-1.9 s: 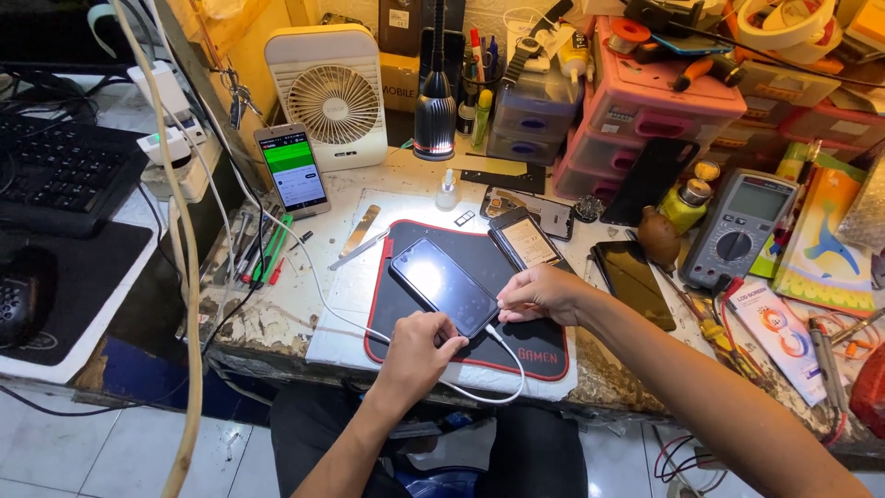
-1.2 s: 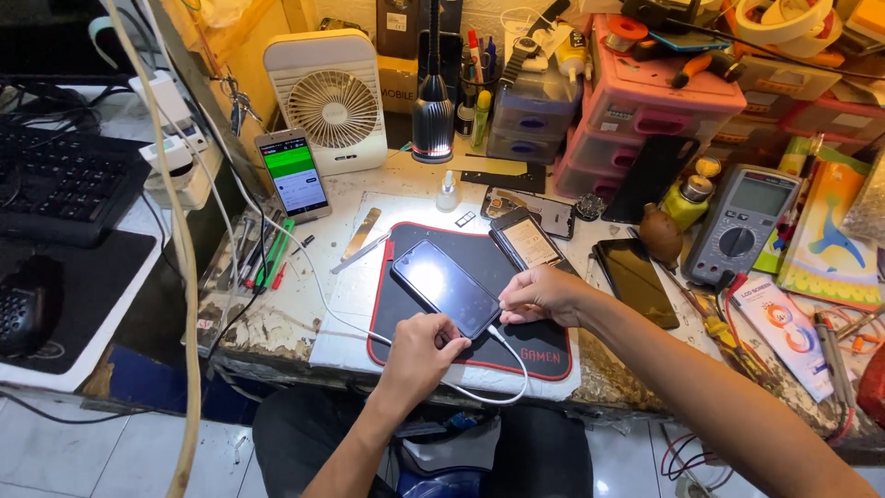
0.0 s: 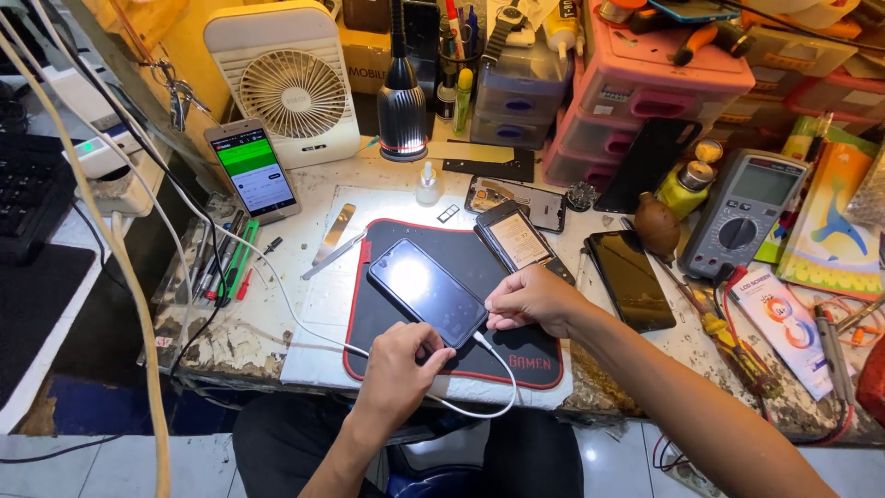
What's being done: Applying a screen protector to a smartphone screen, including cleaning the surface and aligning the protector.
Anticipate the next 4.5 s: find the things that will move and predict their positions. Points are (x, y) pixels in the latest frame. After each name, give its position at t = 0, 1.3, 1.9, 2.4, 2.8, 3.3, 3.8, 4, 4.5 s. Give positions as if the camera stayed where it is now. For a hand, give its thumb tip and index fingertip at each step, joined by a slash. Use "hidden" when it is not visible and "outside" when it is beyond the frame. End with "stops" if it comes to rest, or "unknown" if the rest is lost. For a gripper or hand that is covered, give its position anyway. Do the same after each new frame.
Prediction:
left hand: (452, 351)/(441, 359) (452, 356)/(435, 342) (449, 358)/(437, 327) (448, 360)/(436, 324) stops
right hand: (485, 305)/(485, 311) (534, 270)/(511, 323) (541, 265)/(513, 313) (540, 264)/(514, 314) (530, 263)/(513, 310) (541, 263)/(510, 314) (527, 266)/(501, 315) (538, 248)/(509, 303) (542, 246)/(515, 297)

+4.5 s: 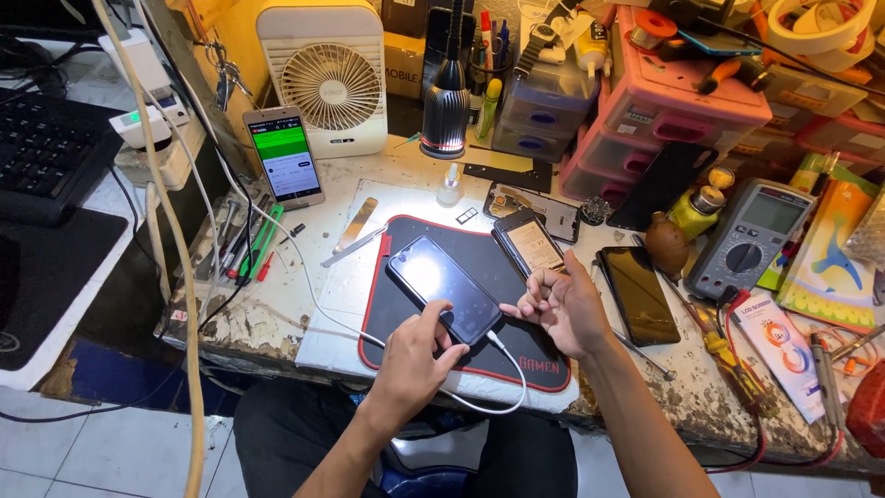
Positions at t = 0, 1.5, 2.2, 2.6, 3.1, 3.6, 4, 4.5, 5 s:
right hand: (564, 249)/(534, 296) (567, 251)/(544, 291) (568, 251)/(546, 291) (566, 255)/(538, 298) (491, 305)/(492, 306) (492, 299)/(492, 309) (492, 297)/(496, 313) (499, 316)/(490, 303) (486, 320)/(487, 288)

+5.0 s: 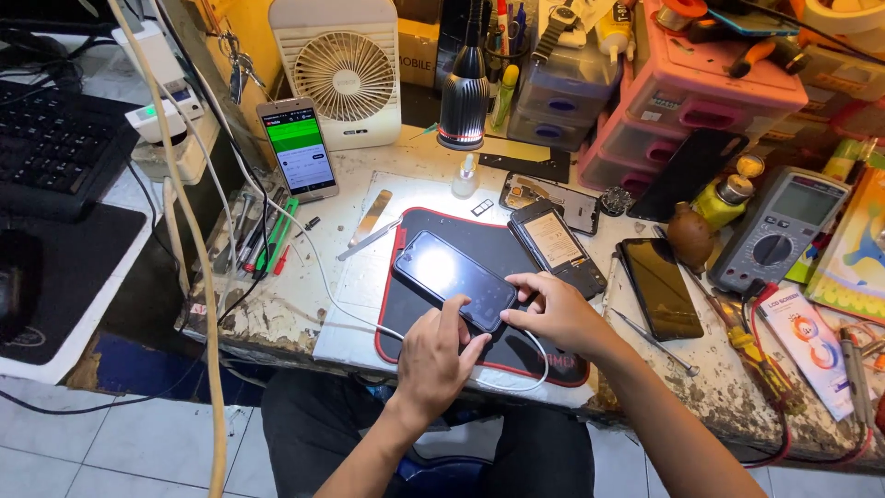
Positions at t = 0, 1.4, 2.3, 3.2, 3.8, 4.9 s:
dark smartphone with white charging cable: (455, 281) (451, 278) (452, 279) (452, 261) (453, 260) (448, 271)
left hand: (487, 339)/(471, 306) (482, 340)/(466, 300) (480, 339)/(463, 296) (426, 267)/(409, 239) (427, 267)/(412, 239) (478, 285)/(512, 287)
right hand: (504, 315)/(504, 282) (511, 293)/(499, 280) (514, 293)/(501, 280) (504, 305)/(505, 283) stops

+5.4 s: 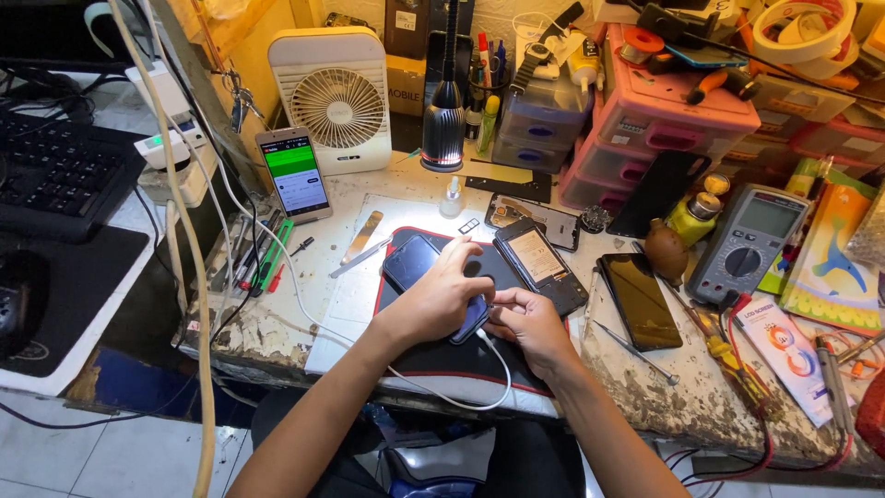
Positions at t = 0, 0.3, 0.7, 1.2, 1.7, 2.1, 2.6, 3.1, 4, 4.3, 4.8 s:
dark smartphone with white charging cable: (436, 288) (435, 290) (432, 290) (432, 288) (447, 309) (446, 308) (443, 309) (442, 310) (471, 306) stops
clear screen protector film: hidden hidden hidden (436, 288) (450, 306) (451, 305) (444, 304) (442, 301) (438, 290) (438, 292) (403, 302)
left hand: (465, 287)/(496, 303) (467, 279)/(485, 304) (467, 283)/(483, 305) (438, 343)/(486, 279) (458, 346)/(489, 264) (465, 348)/(467, 275) (451, 349)/(465, 263) (478, 341)/(471, 246) (452, 309)/(429, 232) (445, 306)/(446, 252) (399, 325)/(399, 264)
right hand: (489, 315)/(485, 300) (473, 336)/(482, 293) (484, 318)/(476, 314) (485, 302)/(481, 304) (498, 297)/(492, 298) (498, 288)/(494, 292) (492, 281)/(487, 288) (482, 276)/(482, 281) (646, 310)/(640, 301) (677, 322)/(674, 315) outside

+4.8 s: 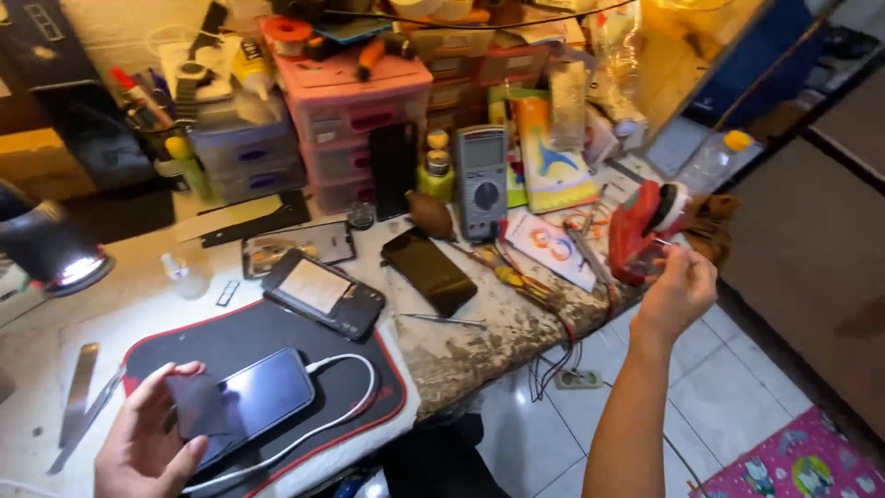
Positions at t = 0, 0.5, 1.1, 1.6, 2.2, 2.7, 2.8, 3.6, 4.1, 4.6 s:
clear screen protector film: (201, 411) (238, 377) (232, 380) (270, 353) (218, 384) (218, 388) (216, 387) (214, 382) (206, 378) (215, 374)
small strip of clear tape: hidden (707, 251) (704, 253) (533, 289) (217, 354) (219, 359) (223, 356) (221, 356) (201, 364) (214, 358)
left hand: (205, 442)/(174, 372) (243, 403)/(219, 337) (236, 402)/(213, 339) (273, 369)/(256, 305) (240, 405)/(207, 332) (233, 406)/(203, 336) (231, 405)/(205, 338) (250, 403)/(216, 315) (226, 403)/(192, 317) (235, 400)/(193, 319)
right hand: (678, 252)/(663, 259) (715, 240)/(716, 248) (696, 270)/(690, 276) (646, 249)/(632, 256) (223, 382)/(228, 377) (224, 372)/(235, 372) (228, 379)/(240, 375) (228, 382)/(242, 379) (223, 383)/(243, 380) (228, 371)/(241, 371)

